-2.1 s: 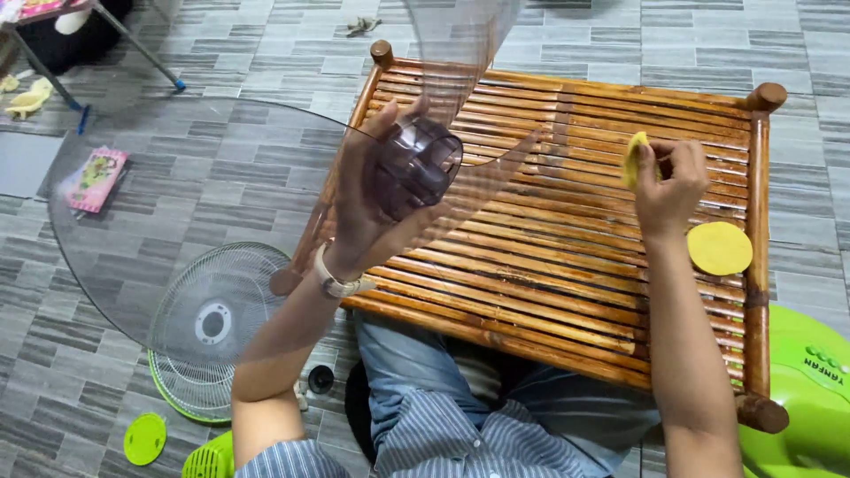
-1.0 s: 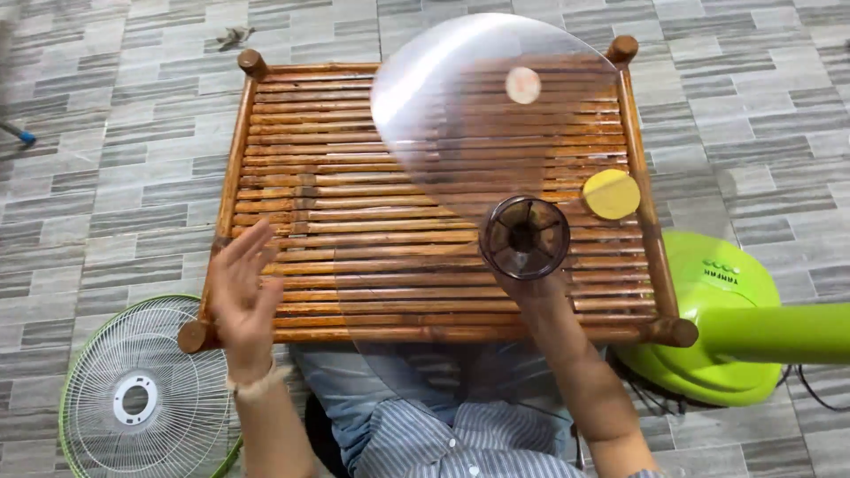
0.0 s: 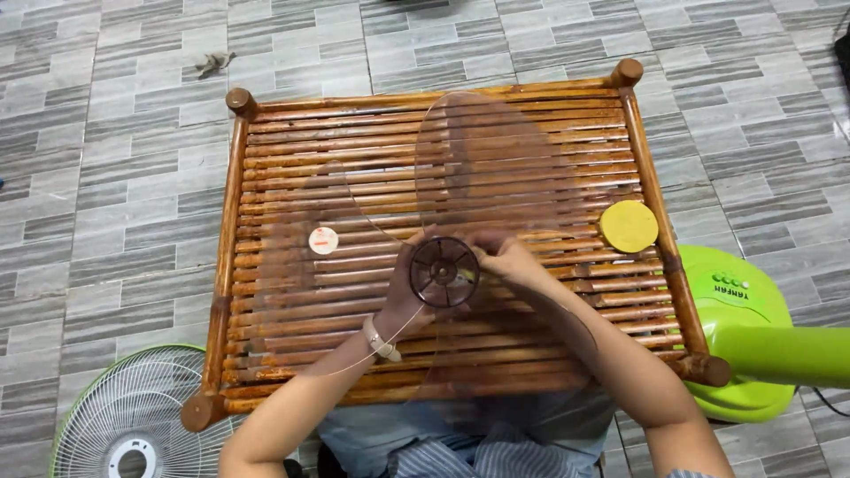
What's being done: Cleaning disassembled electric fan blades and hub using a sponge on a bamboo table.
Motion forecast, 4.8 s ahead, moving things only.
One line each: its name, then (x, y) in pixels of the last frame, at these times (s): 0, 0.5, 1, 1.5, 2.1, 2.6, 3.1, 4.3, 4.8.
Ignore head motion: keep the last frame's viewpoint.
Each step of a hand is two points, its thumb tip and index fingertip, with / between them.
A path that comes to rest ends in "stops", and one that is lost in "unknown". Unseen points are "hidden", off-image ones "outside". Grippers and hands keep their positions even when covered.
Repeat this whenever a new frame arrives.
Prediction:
translucent fan blade with dark hub: (444, 272) (431, 260) (428, 277) (423, 285) (422, 282) (424, 294) (427, 292) (445, 291) (464, 286)
round yellow sponge: (465, 275) (534, 203) (588, 190) (413, 279) (418, 272) (422, 292) (427, 284) (441, 267) (442, 277)
left hand: (461, 319)/(433, 232) (399, 280)/(419, 201) (400, 247)/(437, 244) (399, 255)/(429, 252) (394, 251)/(432, 245) (398, 260)/(435, 254) (401, 263)/(435, 260) (432, 258)/(445, 270) (446, 255)/(462, 262)
right hand: (467, 250)/(460, 245) (541, 185)/(538, 191) (598, 173)/(597, 170) (420, 288)/(414, 284) (426, 280)/(425, 275) (430, 292)/(434, 294) (436, 290)/(438, 287) (435, 273)/(425, 257) (443, 279)/(436, 273)

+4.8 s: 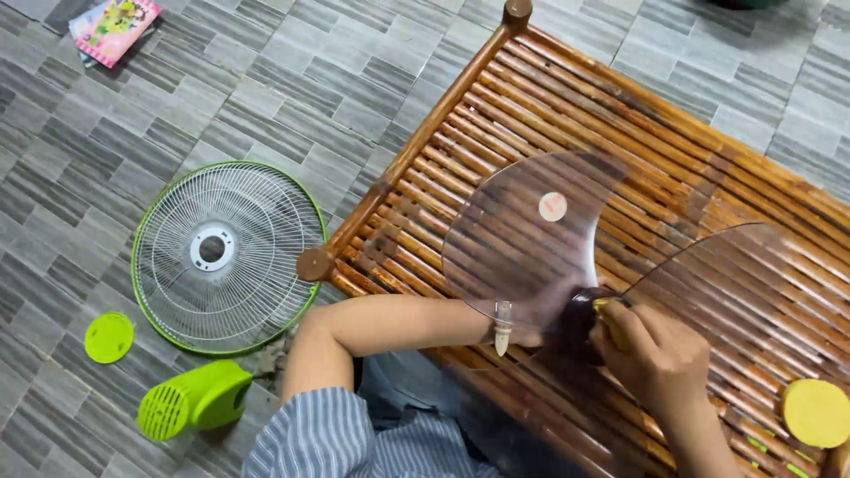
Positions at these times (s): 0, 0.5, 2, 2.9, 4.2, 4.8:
translucent fan blade with dark hub: (587, 323) (567, 315) (564, 318) (575, 316) (572, 306) (492, 170)
round yellow sponge: (610, 316) (585, 316) hidden hidden (582, 336) (801, 354)
left hand: (592, 282)/(604, 301) (577, 277)/(586, 303) (561, 280)/(585, 307) (568, 270)/(593, 296) (578, 266)/(601, 288) (452, 140)/(514, 140)
right hand: (606, 317)/(610, 309) (583, 324)/(585, 318) (593, 334)/(594, 337) (618, 339)/(618, 344) (599, 347)/(592, 342) (774, 340)/(803, 322)

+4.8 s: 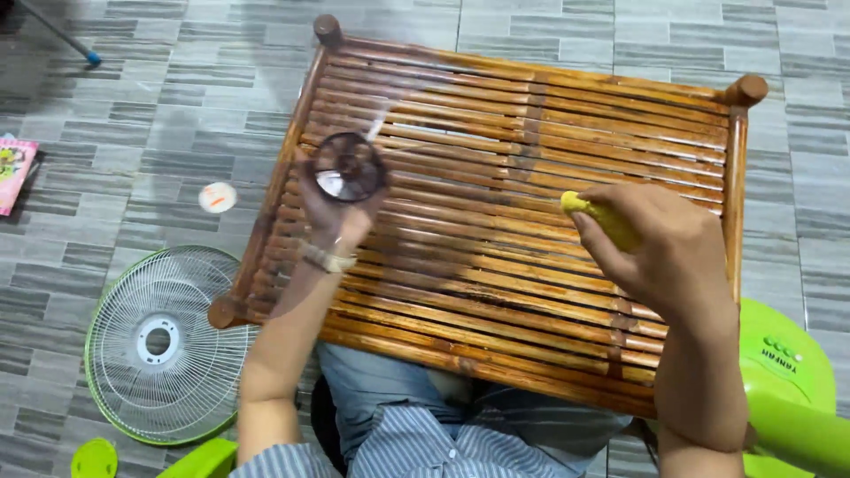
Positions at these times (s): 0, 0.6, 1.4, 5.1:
translucent fan blade with dark hub: (348, 167) (35, 254) (28, 409) hidden
round yellow sponge: (600, 218) (629, 242) (649, 255) (537, 241)
green plastic motor cover: (202, 462) (202, 462) (202, 462) (363, 206)
left hand: (298, 154)/(357, 135) outside/(41, 213) (58, 386)/(0, 380) (258, 216)/(292, 199)
right hand: (580, 215)/(592, 192) (604, 236)/(627, 216) (621, 247)/(635, 217) (532, 257)/(540, 223)

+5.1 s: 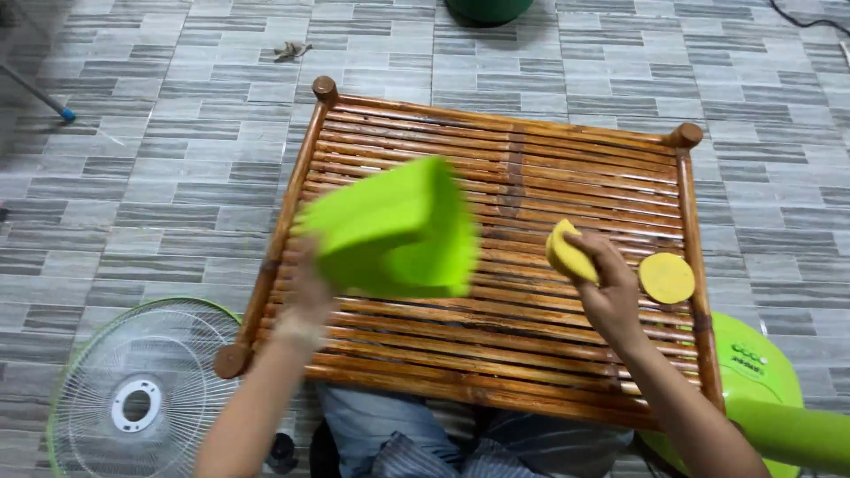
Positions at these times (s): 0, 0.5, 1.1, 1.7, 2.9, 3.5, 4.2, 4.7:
round yellow sponge: (570, 252) (520, 295) (591, 217) (574, 209) hidden hidden hidden (597, 219)
green plastic motor cover: (392, 232) (506, 252) (451, 245) (463, 250) (517, 278) (512, 279) (504, 267) (489, 225)
left hand: (303, 240)/(324, 227) (443, 210)/(453, 177) (421, 199)/(444, 172) (394, 198)/(428, 166) (468, 258)/(465, 198) (467, 270)/(466, 210) (468, 268)/(458, 206) (438, 219)/(429, 179)
right hand: (565, 267)/(573, 235) (526, 295)/(512, 280) (588, 245)/(610, 212) (582, 223)/(588, 196) (523, 354)/(516, 297) (497, 333)/(486, 307) (503, 310)/(492, 290) (604, 215)/(608, 206)

